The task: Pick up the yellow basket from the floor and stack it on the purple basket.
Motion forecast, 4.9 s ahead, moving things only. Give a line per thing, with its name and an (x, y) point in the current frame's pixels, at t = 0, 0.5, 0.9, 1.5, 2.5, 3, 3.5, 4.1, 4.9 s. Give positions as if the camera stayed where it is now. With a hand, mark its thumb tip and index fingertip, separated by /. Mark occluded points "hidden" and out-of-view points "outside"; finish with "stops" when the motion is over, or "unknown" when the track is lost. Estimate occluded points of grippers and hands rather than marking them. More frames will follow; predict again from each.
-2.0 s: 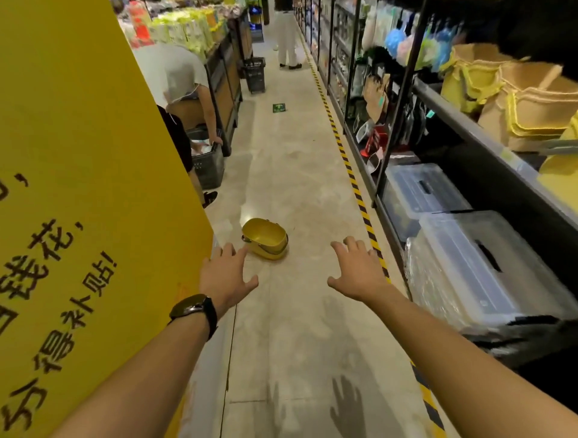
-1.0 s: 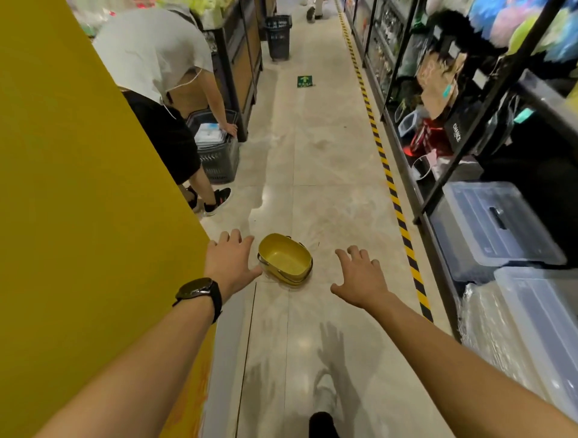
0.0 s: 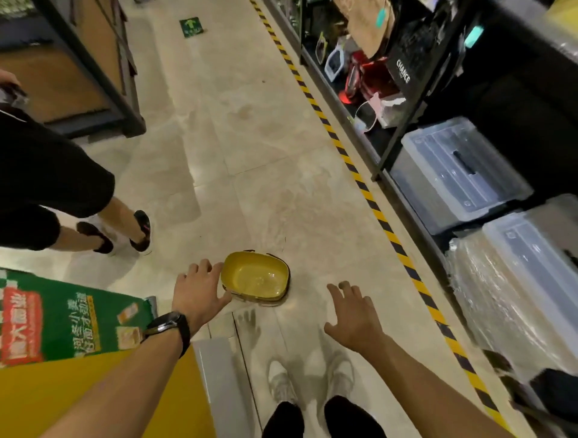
yellow basket with gray handles: (256, 276) (256, 276) (256, 276) (267, 274) (292, 260) (361, 222) (477, 247) outside hidden
left hand: (232, 288)/(220, 264) (235, 285)/(224, 271) (234, 272)/(224, 261) (230, 269)/(237, 277) (245, 253)/(252, 266) (297, 190)/(307, 210) (423, 179)/(428, 208) outside unknown
right hand: (322, 320)/(329, 282) (288, 299)/(294, 275) (279, 283)/(285, 266) (299, 267)/(297, 265) (340, 244)/(332, 247) (459, 206)/(440, 210) outside outside unknown

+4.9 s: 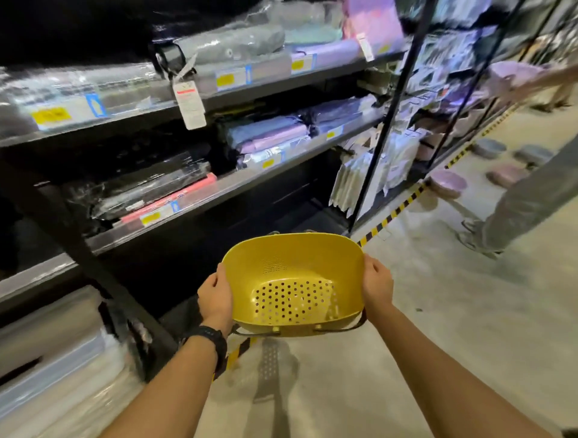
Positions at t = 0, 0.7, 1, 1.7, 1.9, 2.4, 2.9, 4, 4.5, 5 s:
yellow basket with gray handles: (294, 283) (353, 243) (350, 234) (329, 222) (326, 230) (316, 242) (314, 258) (313, 262) (313, 263) (314, 255)
left hand: (218, 265)/(232, 285) (305, 232)/(318, 244) (308, 226)/(320, 236) (294, 211)/(302, 217) (294, 221)/(304, 223) (286, 237)/(294, 239) (283, 254)/(291, 254) (283, 257)/(289, 262) (283, 259)/(288, 262) (299, 250)/(285, 259)
right hand: (368, 254)/(354, 266) (417, 205)/(405, 214) (407, 192)/(398, 204) (365, 182)/(358, 189) (356, 191)/(351, 196) (339, 205)/(335, 207) (333, 221)/(328, 224) (332, 223)/(327, 228) (332, 225)/(328, 228) (331, 220)/(332, 222)

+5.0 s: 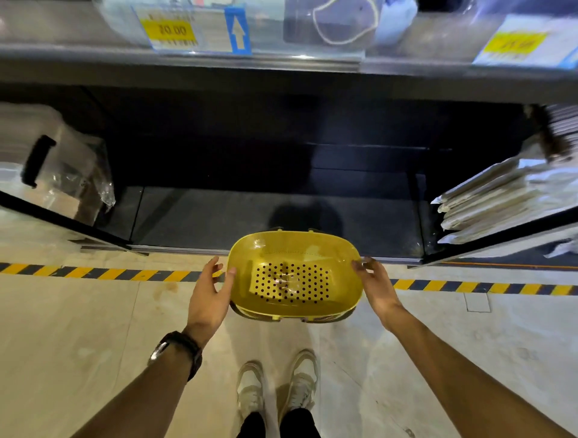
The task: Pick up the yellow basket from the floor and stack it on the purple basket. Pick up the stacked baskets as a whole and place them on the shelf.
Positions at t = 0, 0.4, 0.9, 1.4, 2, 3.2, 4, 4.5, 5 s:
yellow basket with gray handles: (294, 275) (295, 268) (295, 268) (295, 268) (295, 268) (294, 264) (297, 281) hidden hidden
stack of purple and yellow baskets: (290, 314) (290, 314) (290, 314) (290, 314) (290, 314) (290, 308) (288, 329) (286, 340) (270, 326)
left hand: (234, 267)/(217, 256) (241, 340)/(211, 283) (233, 378)/(211, 319) (250, 356)/(237, 318) (267, 317)/(248, 292) (258, 295)/(265, 287) (272, 317)/(260, 298) (270, 324)/(253, 298) (261, 306)/(243, 282)
right hand: (354, 258)/(363, 256) (327, 336)/(367, 276) (340, 380)/(380, 319) (332, 352)/(353, 312) (311, 320)/(330, 288) (304, 311)/(317, 291) (304, 325)/(325, 299) (305, 328)/(327, 301) (299, 315)/(323, 286)

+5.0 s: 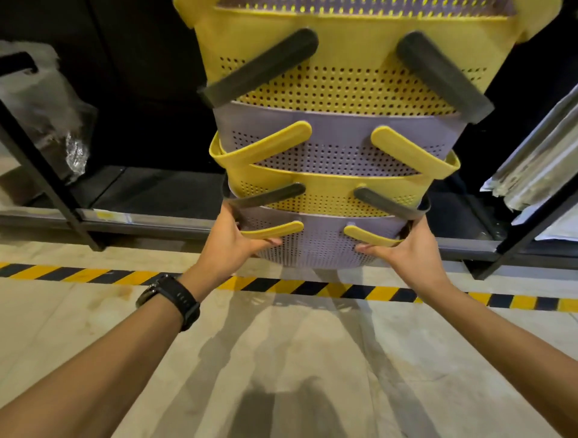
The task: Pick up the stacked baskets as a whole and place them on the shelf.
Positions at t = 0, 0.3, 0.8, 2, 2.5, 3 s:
stack of purple and yellow baskets: (330, 144) (321, 100) (357, 73) (341, 95) (339, 104) (339, 105)
left hand: (281, 242)/(253, 197) (275, 211)/(249, 169) (294, 181)/(265, 143) (295, 191)/(275, 165) (296, 196)/(277, 172) (298, 195)/(278, 171)
right hand: (356, 246)/(391, 203) (347, 214)/(385, 174) (354, 186)/(382, 160) (343, 195)/(365, 172) stops

